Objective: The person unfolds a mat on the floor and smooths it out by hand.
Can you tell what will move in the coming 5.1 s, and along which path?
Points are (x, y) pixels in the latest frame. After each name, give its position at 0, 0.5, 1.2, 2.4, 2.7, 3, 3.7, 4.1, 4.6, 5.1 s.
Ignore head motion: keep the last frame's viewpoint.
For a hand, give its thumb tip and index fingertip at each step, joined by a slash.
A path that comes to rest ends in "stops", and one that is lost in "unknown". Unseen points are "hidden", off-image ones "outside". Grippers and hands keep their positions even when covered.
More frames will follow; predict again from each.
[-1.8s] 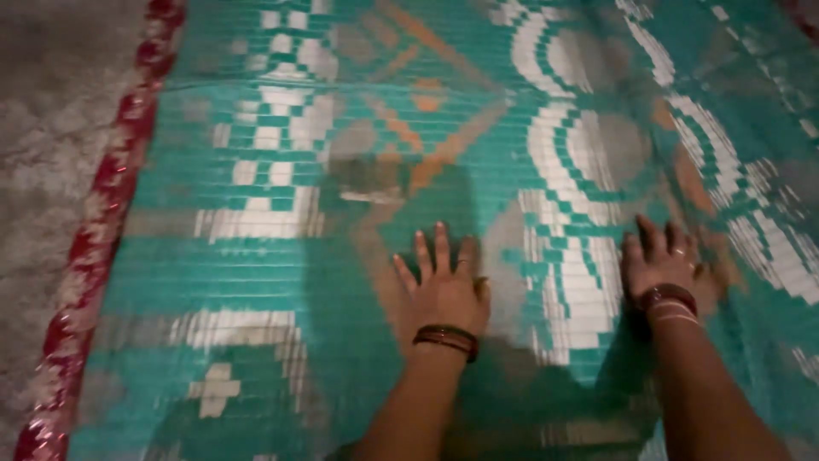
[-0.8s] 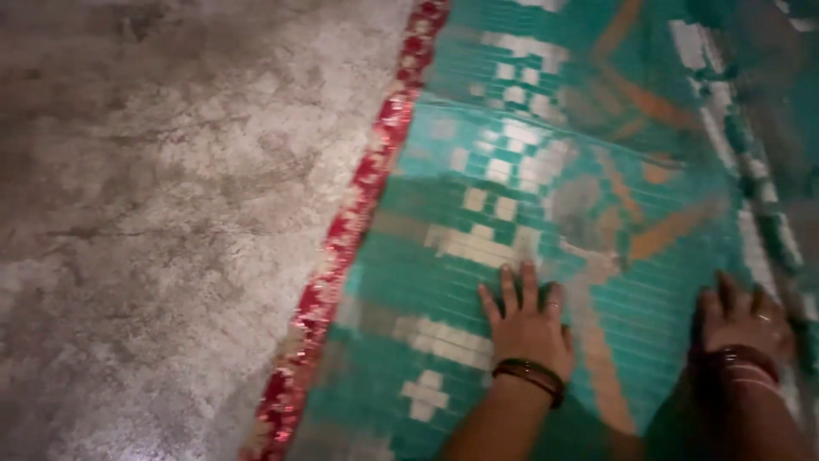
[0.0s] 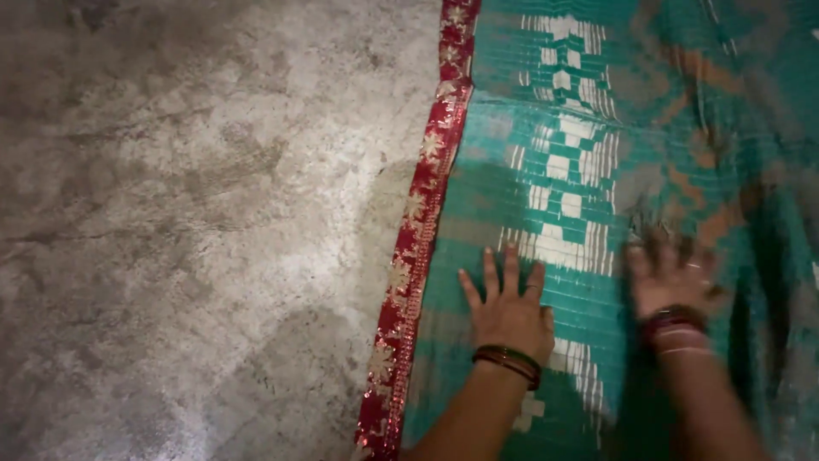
green patterned mat with red border: (633, 205) (680, 213) (669, 199) (689, 151) (711, 194) (717, 223) (707, 281) (715, 291) (742, 314) (747, 319)
left hand: (545, 309)/(533, 261) (540, 303)/(529, 257) (552, 277)/(517, 237) (605, 270)/(582, 235) (593, 274)/(571, 242) (644, 287)/(616, 242) (667, 328)/(652, 280) (737, 364)/(708, 310) (794, 378)/(780, 324) (760, 373)/(722, 320)
right hand: (623, 256)/(646, 230) (559, 294)/(581, 258) (534, 280)/(547, 243) (581, 269)/(606, 237) (566, 258)/(583, 225) (646, 267)/(654, 232) (630, 295)/(622, 264) (801, 327)/outside (813, 319)/(812, 286) (782, 331)/(800, 296)

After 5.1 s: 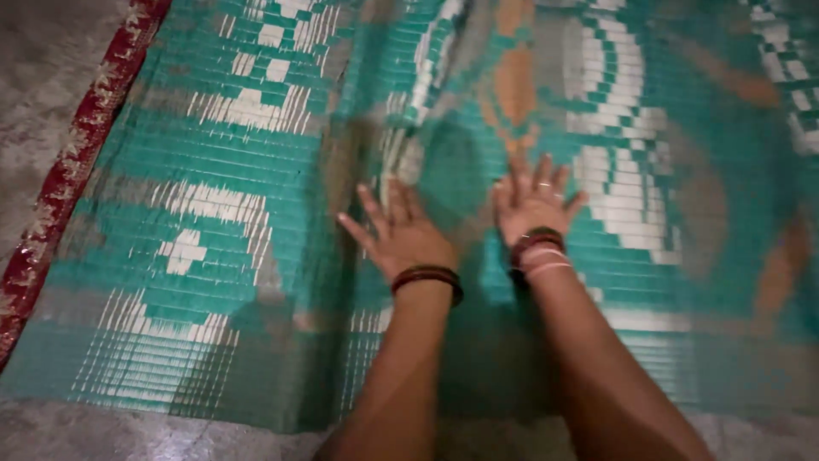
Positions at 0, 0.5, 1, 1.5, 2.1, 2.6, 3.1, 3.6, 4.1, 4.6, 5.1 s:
green patterned mat with red border: (448, 179) (458, 179) (475, 177) (478, 173) (469, 174) (409, 177) (419, 155) (431, 152) (450, 135) (457, 131) (471, 137)
left hand: (433, 220)/(405, 180) (468, 207)/(440, 182) (475, 213)/(446, 171) (530, 199)/(506, 185) (544, 235)/(512, 194) (473, 200)/(431, 190) (522, 221)/(496, 193) (531, 231)/(516, 194) (540, 231)/(523, 194) (530, 245)/(522, 192) (529, 238)/(524, 188)
right hand: (497, 188)/(517, 155) (549, 187)/(556, 165) (512, 203)/(527, 172) (417, 252)/(421, 212) (561, 202)/(572, 168) (432, 228)/(427, 198) (613, 225)/(631, 194) (697, 198)/(705, 170) (691, 224)/(708, 194) (755, 234)/(768, 208) (620, 184)/(637, 157)

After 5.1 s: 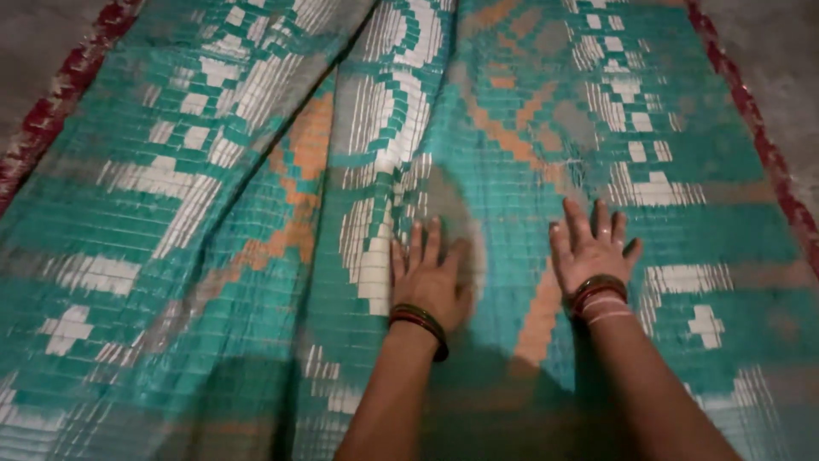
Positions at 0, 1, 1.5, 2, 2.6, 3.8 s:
green patterned mat with red border: (409, 192) (389, 202) (383, 201) (383, 193) (354, 187) (395, 171)
left hand: (466, 289)/(460, 240) (453, 284)/(438, 233) (458, 285)/(457, 246) (422, 266)/(412, 227) (402, 271)/(397, 226) (345, 265)/(337, 216)
right hand: (557, 230)/(573, 201) (536, 220)/(547, 188) (473, 210)/(487, 182) (576, 215)/(584, 189) (458, 203)/(474, 175) (470, 220)/(487, 190)

